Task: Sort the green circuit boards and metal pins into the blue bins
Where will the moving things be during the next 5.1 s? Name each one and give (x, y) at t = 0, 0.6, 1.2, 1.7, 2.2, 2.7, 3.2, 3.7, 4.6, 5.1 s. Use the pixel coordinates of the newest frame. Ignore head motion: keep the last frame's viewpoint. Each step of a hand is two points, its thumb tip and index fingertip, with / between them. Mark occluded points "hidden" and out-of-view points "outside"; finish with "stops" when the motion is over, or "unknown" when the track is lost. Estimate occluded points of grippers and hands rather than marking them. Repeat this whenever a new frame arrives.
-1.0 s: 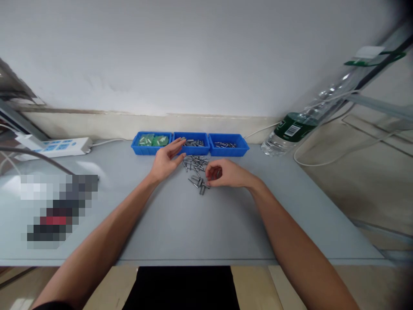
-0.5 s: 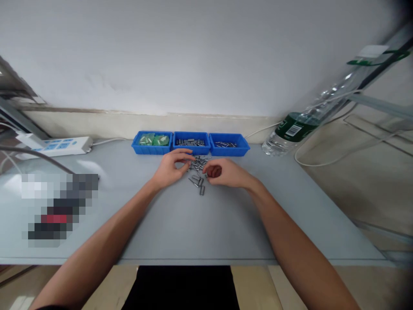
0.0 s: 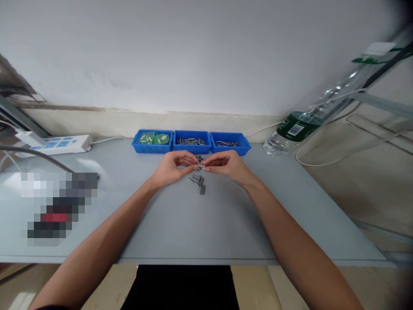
small bunch of metal pins: (201, 181) (201, 180) (207, 172) (200, 161) (189, 154) hidden hidden hidden hidden hidden
small bunch of metal pins: (203, 189) (203, 189) (203, 189) (203, 189) (203, 189) (207, 176) (201, 164) (193, 158) hidden hidden
small bunch of metal pins: (196, 177) (196, 177) (196, 177) (196, 177) (196, 177) (196, 177) (196, 177) (196, 177) (200, 171) (199, 164)
left hand: (200, 167)/(197, 163) (187, 155)/(190, 141) (192, 160)/(198, 157) (202, 164)/(198, 161) (191, 156)/(192, 150) (193, 159)/(195, 156) (201, 165)/(199, 162) (196, 160)/(193, 156) (194, 158)/(194, 158) (199, 165)/(198, 162)
right hand: (203, 170)/(202, 164) (200, 184)/(203, 177) (205, 173)/(202, 166) (204, 165)/(204, 157) (201, 185)/(204, 179) (207, 179)/(204, 177) (202, 169)/(201, 162) (199, 169)/(201, 164) (199, 169)/(198, 165) (200, 168)/(202, 162)

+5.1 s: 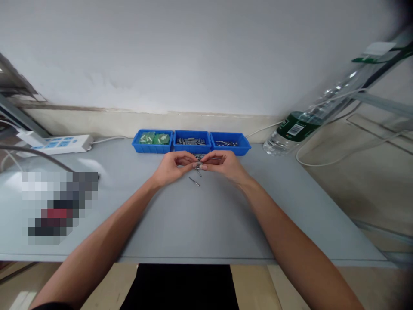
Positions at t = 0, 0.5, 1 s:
small bunch of metal pins: (199, 164) (186, 142) hidden
long metal pin: (194, 182) (194, 180) (197, 172)
left hand: (199, 164)/(197, 162) (189, 154)/(189, 143) (194, 171)/(197, 174)
right hand: (200, 168)/(202, 162) (199, 185)/(199, 181) (201, 175)/(199, 173)

